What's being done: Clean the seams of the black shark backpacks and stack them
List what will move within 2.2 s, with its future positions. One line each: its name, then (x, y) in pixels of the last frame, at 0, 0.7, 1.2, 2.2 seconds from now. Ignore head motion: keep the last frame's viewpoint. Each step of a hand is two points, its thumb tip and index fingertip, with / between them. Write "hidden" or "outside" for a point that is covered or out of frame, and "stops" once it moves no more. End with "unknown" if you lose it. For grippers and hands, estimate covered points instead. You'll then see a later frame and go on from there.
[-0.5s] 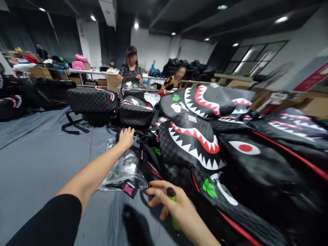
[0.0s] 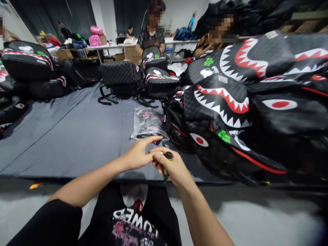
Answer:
green lighter with black tip: (167, 166) (154, 231) (157, 227) (136, 212)
left hand: (156, 154)/(163, 139) (145, 200)/(150, 178) (145, 196)/(149, 175) (137, 186)/(143, 175)
right hand: (152, 152)/(149, 153) (133, 212)/(135, 208) (140, 206)/(141, 187) (119, 207)/(130, 199)

